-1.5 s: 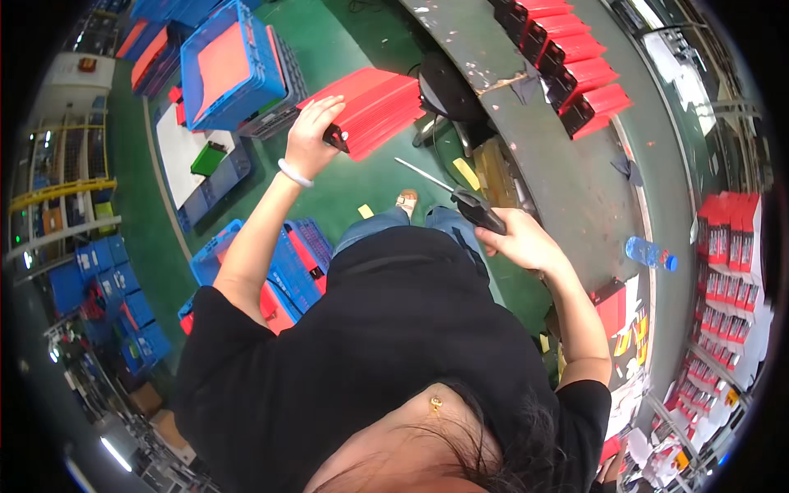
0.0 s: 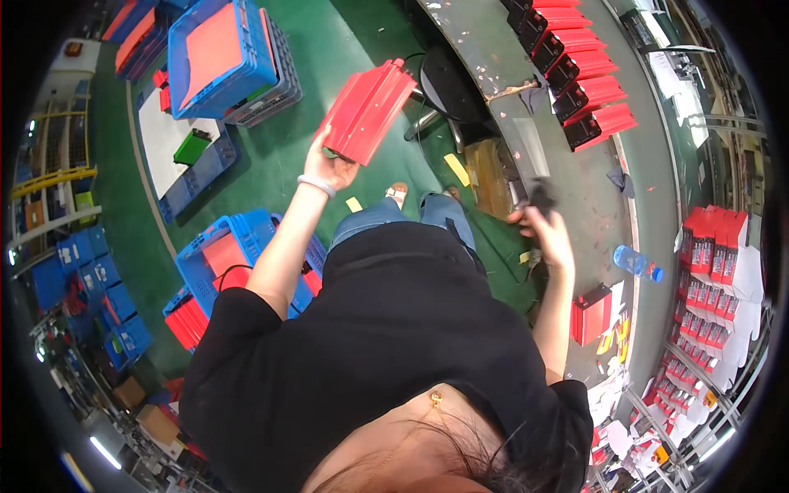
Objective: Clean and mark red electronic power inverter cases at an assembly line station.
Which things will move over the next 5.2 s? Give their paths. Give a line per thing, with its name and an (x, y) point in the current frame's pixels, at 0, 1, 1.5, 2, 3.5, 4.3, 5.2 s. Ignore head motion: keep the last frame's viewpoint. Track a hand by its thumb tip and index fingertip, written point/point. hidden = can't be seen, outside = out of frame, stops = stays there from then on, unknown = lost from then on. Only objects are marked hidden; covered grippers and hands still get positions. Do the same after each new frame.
red power inverter: (367, 113) (494, 107) (545, 82) (574, 90) (586, 102) (610, 105) (512, 108)
black air blow gun: (540, 200) (601, 169) stops
left hand: (326, 125)/(350, 129) (468, 119)/(492, 123) (525, 102)/(516, 56) (547, 106)/(542, 50) (558, 82)/(575, 52) (569, 87)/(599, 16) (497, 72)/(510, 56)
right hand: (526, 208)/(518, 217) (583, 164)/(582, 159) (559, 113)/(559, 102) (570, 115)/(551, 86) (581, 124)/(580, 117) (581, 155)/(622, 140) (609, 182)/(619, 199)

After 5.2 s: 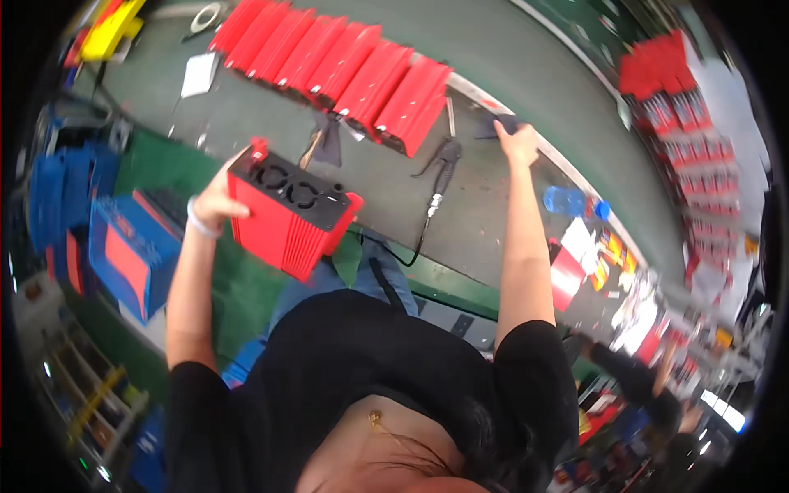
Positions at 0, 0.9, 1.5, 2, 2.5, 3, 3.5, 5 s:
red power inverter: (293, 212) (290, 251) (283, 255) (285, 256) (281, 253) (280, 248) stops
dark gray cloth: (503, 126) (335, 263) (294, 283) (283, 279) (297, 267) (293, 257) (298, 250) (300, 247)
left hand: (244, 217)/(263, 152) (263, 254)/(312, 174) (258, 254)/(305, 178) (266, 246)/(311, 181) (266, 245)/(309, 183) (261, 248)/(310, 169) stops
right hand: (496, 123)/(522, 128) (356, 243)/(344, 228) (320, 268)/(303, 260) (316, 265)/(299, 259) (326, 254)/(312, 246) (304, 252)/(315, 212) stops

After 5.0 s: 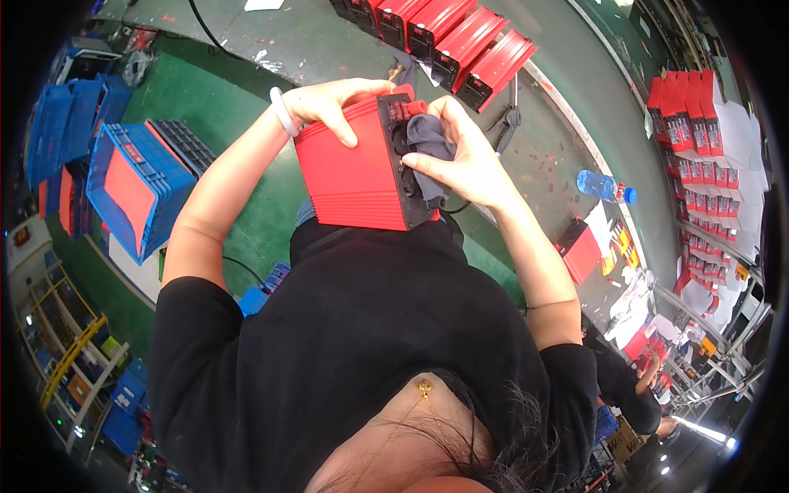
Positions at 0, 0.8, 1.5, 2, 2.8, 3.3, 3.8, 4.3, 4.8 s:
dark gray cloth: (428, 150) (431, 154) (430, 154) (430, 154) (429, 151) (429, 151) (470, 160) (415, 167) (403, 171)

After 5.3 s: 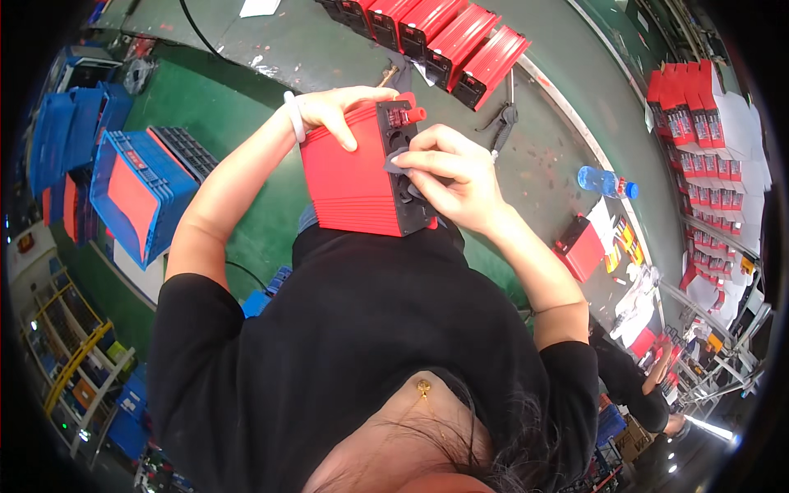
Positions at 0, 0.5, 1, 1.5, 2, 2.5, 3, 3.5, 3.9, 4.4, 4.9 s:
red power inverter: (366, 168) (362, 163) (358, 155) (383, 126) (395, 110) (411, 105) (415, 107) (396, 121) (378, 136) (397, 147) (394, 158)
dark gray cloth: (402, 168) (524, 167) (629, 201) (596, 217) (554, 237) (502, 260) (479, 242) (546, 223) (591, 210) (633, 197) (490, 179)
blue plastic bottle: (607, 184) (607, 184) (607, 184) (601, 175) (603, 213) (538, 276) (515, 246) (546, 203) (601, 180) stops
left hand: (349, 154)/(402, 99) (335, 151)/(380, 93) (334, 130)/(376, 87) (374, 108)/(409, 82) (393, 85)/(435, 79) (410, 77)/(448, 78) (417, 79)/(455, 81) (382, 84)/(429, 73) (359, 108)/(403, 83) (379, 127)/(418, 88) (379, 142)/(442, 100)
right hand: (417, 172)/(404, 163) (506, 122)/(495, 115) (631, 196)/(630, 198) (602, 161)/(614, 158) (616, 227)/(625, 223) (533, 257)/(536, 236) (511, 230)/(508, 214) (569, 219)/(573, 219) (604, 172)/(618, 173) (625, 192)/(632, 191) (478, 178)/(482, 166)

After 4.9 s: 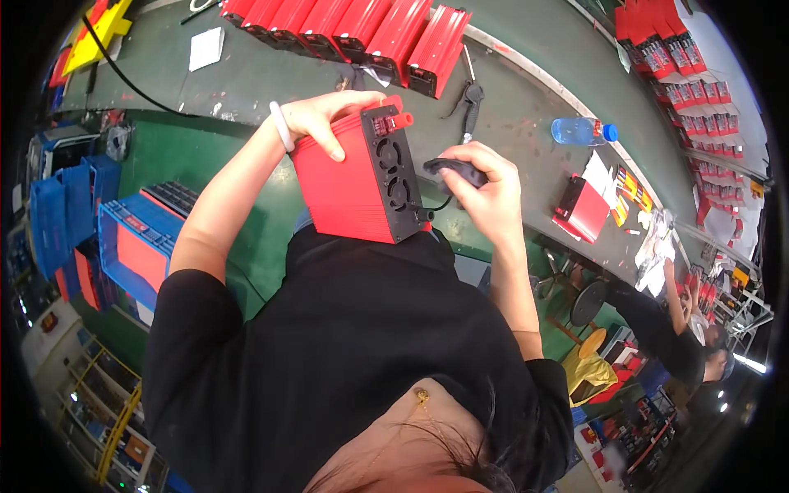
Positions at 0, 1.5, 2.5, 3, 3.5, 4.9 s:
red power inverter: (359, 173) (365, 179) (367, 178) (366, 179) (366, 179) (376, 187)
dark gray cloth: (456, 171) (419, 183) (420, 188) (417, 182) stops
left hand: (338, 164)/(395, 101) (342, 166)/(396, 111) (351, 159)/(404, 111) (351, 158)/(403, 106) (352, 161)/(407, 113) (362, 168)/(422, 123)
right hand: (444, 173)/(445, 160) (413, 193)/(394, 179) (404, 196)/(397, 175) (409, 185)/(403, 170) (413, 194)/(406, 183) (423, 202)/(412, 189)

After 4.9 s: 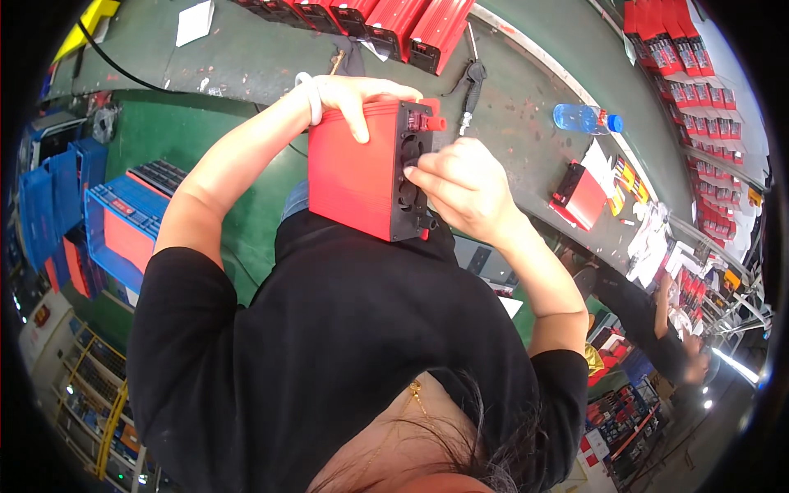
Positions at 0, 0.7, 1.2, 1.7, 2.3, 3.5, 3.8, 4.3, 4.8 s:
red power inverter: (370, 169) (373, 170) (371, 163) (374, 166) (376, 156) (370, 151) (371, 155) stops
dark gray cloth: (415, 166) (417, 176) (411, 162) (419, 165) (472, 167) (428, 202) (422, 205) (422, 209) (432, 220)
left hand: (357, 148)/(420, 103) (358, 146)/(425, 106) (356, 141)/(422, 95) (362, 141)/(427, 100) (359, 134)/(424, 94) (363, 127)/(421, 96) (362, 130)/(423, 97) (368, 127)/(425, 100) (371, 126)/(427, 101)
right hand: (422, 186)/(412, 174) (428, 195)/(420, 184) (418, 181)/(416, 164) (430, 181)/(423, 168) (458, 168)/(458, 155) (416, 206)/(416, 196) (414, 205)/(414, 194) (421, 209)/(418, 200) (424, 213)/(426, 209)

